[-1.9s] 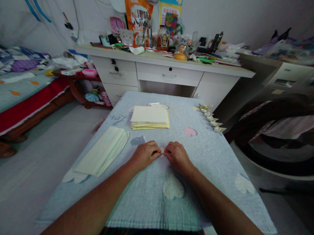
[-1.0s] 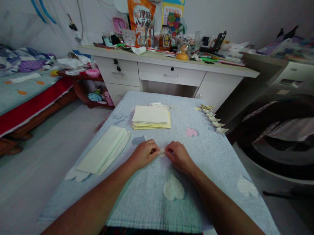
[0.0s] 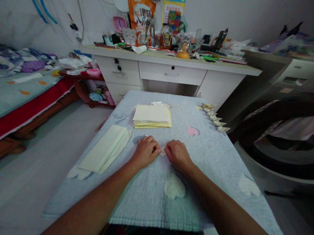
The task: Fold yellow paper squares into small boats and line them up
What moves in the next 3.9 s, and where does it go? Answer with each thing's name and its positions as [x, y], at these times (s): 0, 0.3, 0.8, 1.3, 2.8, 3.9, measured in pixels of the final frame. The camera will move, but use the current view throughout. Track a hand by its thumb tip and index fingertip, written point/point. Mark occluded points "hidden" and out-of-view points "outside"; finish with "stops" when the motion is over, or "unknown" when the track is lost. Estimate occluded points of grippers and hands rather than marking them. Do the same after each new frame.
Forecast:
left hand: [159, 150]/[158, 152] [159, 150]/[157, 148] [162, 148]/[159, 148] [160, 151]/[160, 149] [162, 151]/[164, 144] [165, 151]/[165, 147]

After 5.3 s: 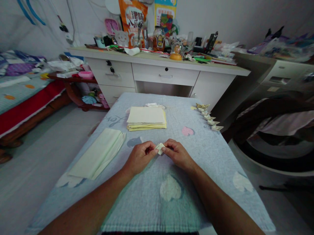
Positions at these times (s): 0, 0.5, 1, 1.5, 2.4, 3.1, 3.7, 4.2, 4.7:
left hand: [158, 150]/[155, 154] [158, 149]/[153, 153] [159, 149]/[154, 154] [161, 150]/[156, 152] [160, 149]/[160, 145] [160, 152]/[159, 152] [159, 151]/[160, 153] [158, 150]/[160, 152] [158, 150]/[160, 149]
right hand: [162, 148]/[163, 153] [161, 148]/[162, 152] [162, 148]/[164, 153] [161, 149]/[164, 155] [162, 150]/[164, 154] [163, 150]/[163, 151] [163, 150]/[161, 153] [162, 150]/[161, 152] [161, 150]/[163, 145]

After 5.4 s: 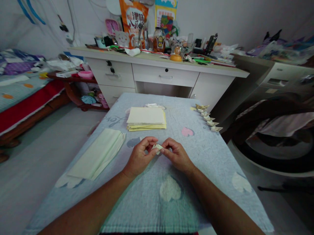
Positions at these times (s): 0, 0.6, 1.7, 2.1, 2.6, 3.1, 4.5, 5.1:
pale yellow folded paper boat: [158, 148] [157, 150] [159, 148] [160, 150] [160, 151] [160, 154] [159, 154] [158, 152]
left hand: [158, 149]/[157, 141] [157, 151]/[157, 149] [159, 152]/[154, 149] [157, 151]/[158, 150] [154, 151]/[158, 153] [154, 155]/[157, 157] [158, 154]/[157, 157] [157, 152]/[155, 155]

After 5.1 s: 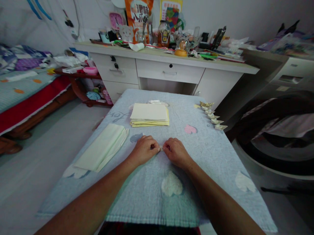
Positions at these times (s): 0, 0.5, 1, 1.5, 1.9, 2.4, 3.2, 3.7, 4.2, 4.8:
right hand: [165, 147]/[164, 150] [161, 148]/[165, 151] [161, 147]/[164, 149] [161, 147]/[164, 148] [161, 147]/[164, 144] [161, 147]/[162, 141] [165, 148]/[164, 150] [165, 146]/[165, 149] [164, 147]/[165, 145] [168, 145]/[166, 139]

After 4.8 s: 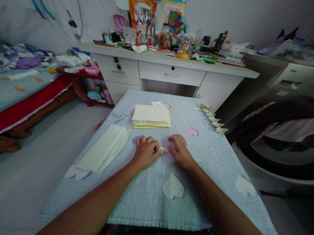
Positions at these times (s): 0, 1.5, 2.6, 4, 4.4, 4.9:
pale yellow folded paper boat: [163, 150] [163, 142] [163, 144] [162, 148] [162, 145] [162, 144]
left hand: [163, 151]/[158, 152] [158, 140]/[158, 141] [162, 142]/[159, 141] [162, 143]/[162, 147] [163, 146]/[161, 145] [162, 144]/[160, 143]
right hand: [170, 147]/[167, 141] [169, 144]/[169, 146] [167, 145]/[168, 147] [163, 148]/[165, 152] [162, 148]/[164, 151] [163, 146]/[164, 150]

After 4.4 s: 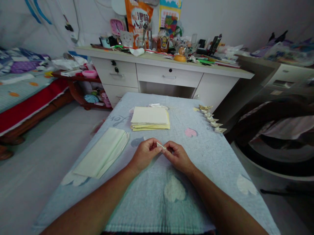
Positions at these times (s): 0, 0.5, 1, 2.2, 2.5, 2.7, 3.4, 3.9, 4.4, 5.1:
pale yellow folded paper boat: [161, 147] [162, 146] [164, 148] [163, 151] stops
left hand: [163, 148]/[161, 147] [162, 146]/[160, 145] [162, 146]/[161, 141] [165, 150]/[164, 144] [166, 151]/[165, 146] [166, 151]/[164, 148] [166, 154]/[162, 153] [165, 153]/[163, 153] [165, 150]/[164, 153] [164, 149]/[166, 150]
right hand: [162, 150]/[164, 153] [163, 148]/[163, 152] [164, 149]/[165, 151] [166, 149]/[164, 149] [165, 150]/[164, 149] [166, 151]/[164, 149] [166, 154]/[165, 152] [168, 155]/[164, 148] [165, 156]/[164, 145] [164, 156]/[162, 146]

